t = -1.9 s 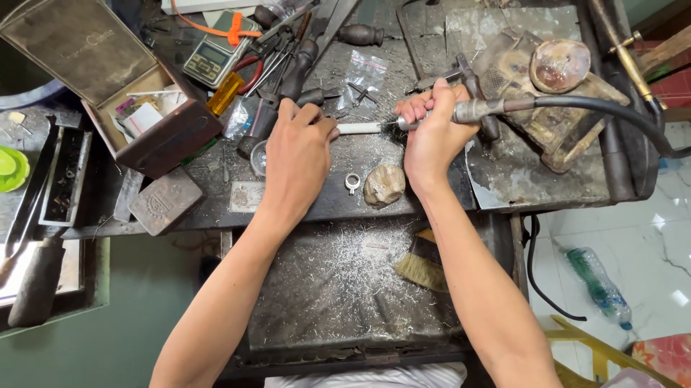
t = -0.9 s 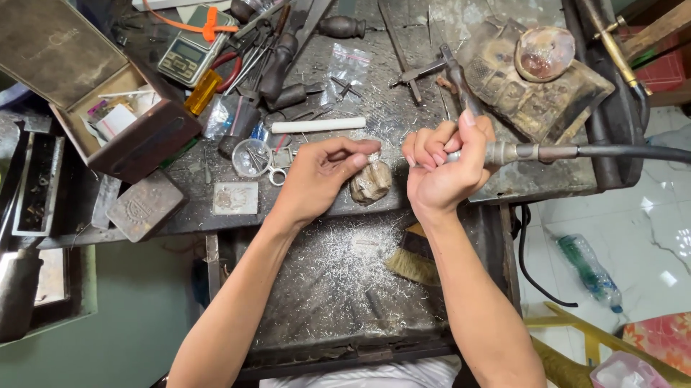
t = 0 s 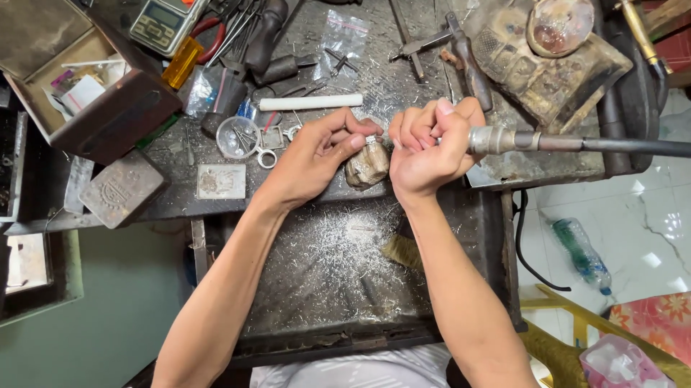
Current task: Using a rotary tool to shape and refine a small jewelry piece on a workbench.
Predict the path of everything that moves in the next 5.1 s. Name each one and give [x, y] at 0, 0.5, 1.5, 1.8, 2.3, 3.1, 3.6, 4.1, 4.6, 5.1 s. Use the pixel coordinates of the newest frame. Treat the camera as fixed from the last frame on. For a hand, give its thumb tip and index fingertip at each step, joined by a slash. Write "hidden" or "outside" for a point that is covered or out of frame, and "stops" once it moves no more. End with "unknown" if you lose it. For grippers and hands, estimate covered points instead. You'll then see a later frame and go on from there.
silver rotary tool handpiece: [477, 140] [472, 139] [468, 136] [467, 135] [497, 137] [495, 140] [489, 143] [481, 119] [449, 82] [480, 104]
silver ring: [370, 140] [372, 139] [371, 139] [370, 139] [370, 138] [338, 146] stops
left hand: [367, 140]/[373, 141] [365, 138]/[371, 143] [365, 138]/[369, 144] [366, 139]/[370, 144] [364, 139]/[374, 135] [351, 152]/[358, 130] [383, 161]/[387, 158] [358, 201]/[351, 187] [307, 100]/[310, 102] [342, 157]/[352, 129]
right hand: [440, 101]/[442, 131] [433, 102]/[439, 133] [426, 100]/[433, 128] [426, 100]/[433, 130] [455, 102]/[458, 133] [452, 110]/[456, 140] [449, 119]/[451, 148] [443, 87]/[443, 117] [421, 46]/[415, 74] [453, 64]/[442, 98]

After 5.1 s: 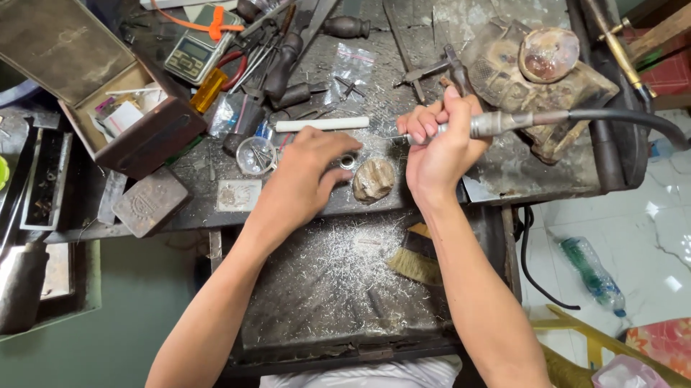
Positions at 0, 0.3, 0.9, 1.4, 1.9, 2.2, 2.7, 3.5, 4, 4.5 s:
silver rotary tool handpiece: [478, 125] [488, 144] [479, 152] [475, 155] [466, 153] [464, 150] [464, 148] [478, 156] [467, 154] [465, 150]
silver ring: [348, 162] [366, 156] [376, 157] stops
left hand: [352, 173]/[362, 148] [361, 169]/[371, 138] [370, 159]/[378, 152] [372, 159]/[379, 153] [373, 160]/[381, 157] [372, 160]/[378, 161] [372, 159]/[376, 161] [371, 161]/[379, 153] [373, 159]/[379, 157] [371, 160]/[377, 160]
right hand: [453, 90]/[444, 119] [455, 109]/[453, 143] [441, 120]/[445, 148] [437, 122]/[442, 150] [426, 124]/[434, 149] [423, 123]/[433, 148] [421, 122]/[432, 147] [438, 128]/[444, 153] [427, 126]/[435, 153] [422, 126]/[434, 151]

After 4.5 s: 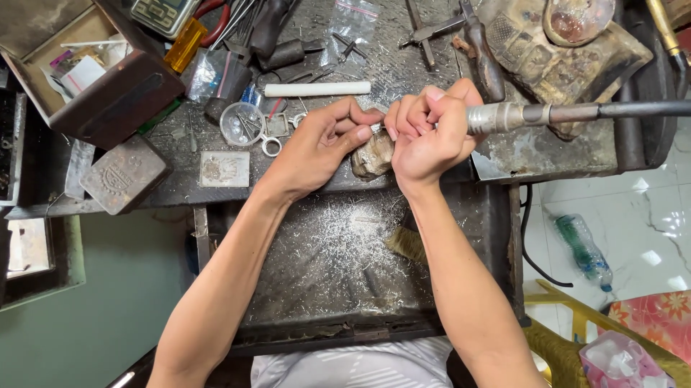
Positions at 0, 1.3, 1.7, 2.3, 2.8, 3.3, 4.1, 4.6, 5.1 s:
silver rotary tool handpiece: [476, 120] [473, 118] [473, 112] [480, 120] [480, 125] [473, 119] [519, 125] stops
silver ring: [376, 127] [376, 127] [375, 127] [377, 128] [376, 127] [377, 128] [375, 128] [364, 120] [365, 126]
left hand: [371, 130]/[377, 130] [371, 129]/[380, 129] [371, 129]/[377, 129] [371, 128]/[378, 129] [371, 128]/[378, 123] [372, 128]/[378, 127] [371, 134]/[380, 121] [365, 136]/[358, 96] [372, 142]/[360, 101]
right hand: [429, 91]/[441, 121] [427, 87]/[437, 119] [424, 85]/[436, 116] [433, 89]/[441, 118] [433, 95]/[443, 123] [427, 91]/[439, 121] [483, 88]/[484, 118] [483, 103]/[483, 128] [487, 102]/[487, 125]

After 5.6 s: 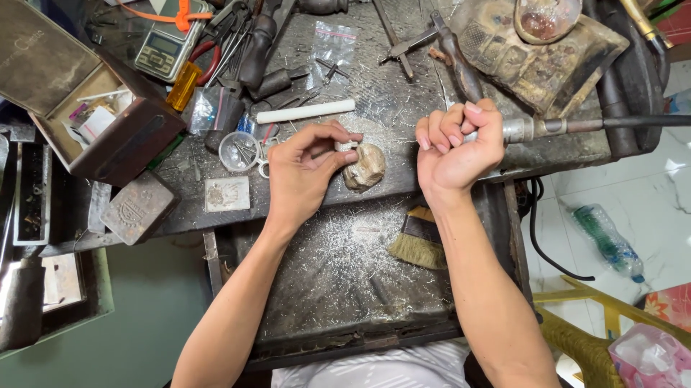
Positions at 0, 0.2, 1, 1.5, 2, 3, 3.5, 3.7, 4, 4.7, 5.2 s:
silver ring: [347, 145] [350, 148] [350, 142] [281, 120] [278, 148] hidden hidden hidden hidden [302, 148] [302, 149]
silver ring: hidden hidden hidden [296, 145] [296, 145] [296, 146] [312, 156] [314, 158] [311, 153] [315, 158] [315, 158]
left hand: [359, 154]/[350, 135] [362, 156]/[351, 141] [355, 151]/[349, 136] [293, 133]/[277, 104] [289, 157]/[283, 135] [305, 154]/[300, 136] [313, 170]/[301, 124] [313, 171]/[300, 125] [302, 163]/[300, 124] [296, 156]/[305, 120] [297, 151]/[313, 132]

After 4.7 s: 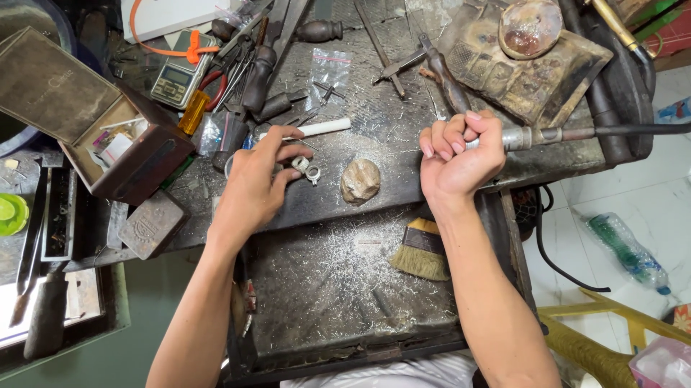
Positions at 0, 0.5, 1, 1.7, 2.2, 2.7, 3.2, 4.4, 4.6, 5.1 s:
silver ring: [270, 186] [270, 186] [270, 186] [270, 186] [270, 186] [270, 186] [270, 186] [306, 205] [311, 210] [304, 209]
left hand: [295, 172]/[302, 138] [296, 167]/[310, 149] [288, 162]/[301, 148] [348, 265]/[374, 244] [362, 259]/[378, 243] [363, 259]/[371, 245] [340, 254]/[372, 246] [301, 215]/[303, 210] [306, 222]/[310, 212] [298, 217]/[301, 209]

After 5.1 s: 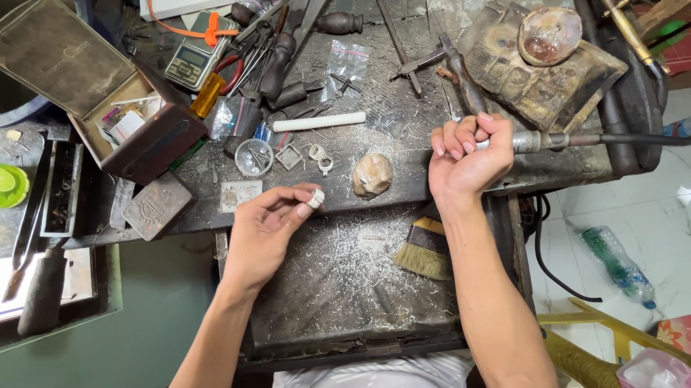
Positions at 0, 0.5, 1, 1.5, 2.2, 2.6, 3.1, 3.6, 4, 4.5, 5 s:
silver rotary tool handpiece: [515, 142] [515, 142] [515, 141] [514, 142] [505, 143] [490, 134] [482, 143] [478, 140] [485, 138] [481, 136] [494, 140]
white wax stick: [318, 122] [318, 122] [318, 122] [318, 122] [318, 122] [351, 116] [362, 140] [367, 141] [292, 108] [271, 125] [271, 125]
silver ring: [325, 164] [325, 164] [325, 164] [326, 187] [317, 195] [317, 195] [317, 195] [317, 195] [317, 195] [337, 173] [373, 152]
silver ring: [315, 198] [311, 150] [311, 153] [319, 153] [319, 153] [319, 153] [319, 153] [319, 153] [319, 153] hidden hidden
left hand: [309, 205]/[312, 198] [303, 155]/[314, 142] [316, 164]/[322, 148] [337, 197]/[331, 185] [278, 153]/[284, 140] [341, 123]/[341, 113] [361, 148]/[362, 138] [357, 147]/[378, 128] [295, 120]/[309, 101] [340, 182]/[346, 167] [366, 155]/[372, 148]
right hand: [482, 118]/[484, 141] [481, 116]/[483, 139] [481, 117]/[484, 140] [480, 118]/[485, 140] [471, 116]/[474, 139] [478, 96]/[459, 127] [475, 102]/[449, 136] [469, 103]/[446, 134] [477, 99]/[455, 129] [476, 97]/[457, 116] [475, 102]/[460, 141]

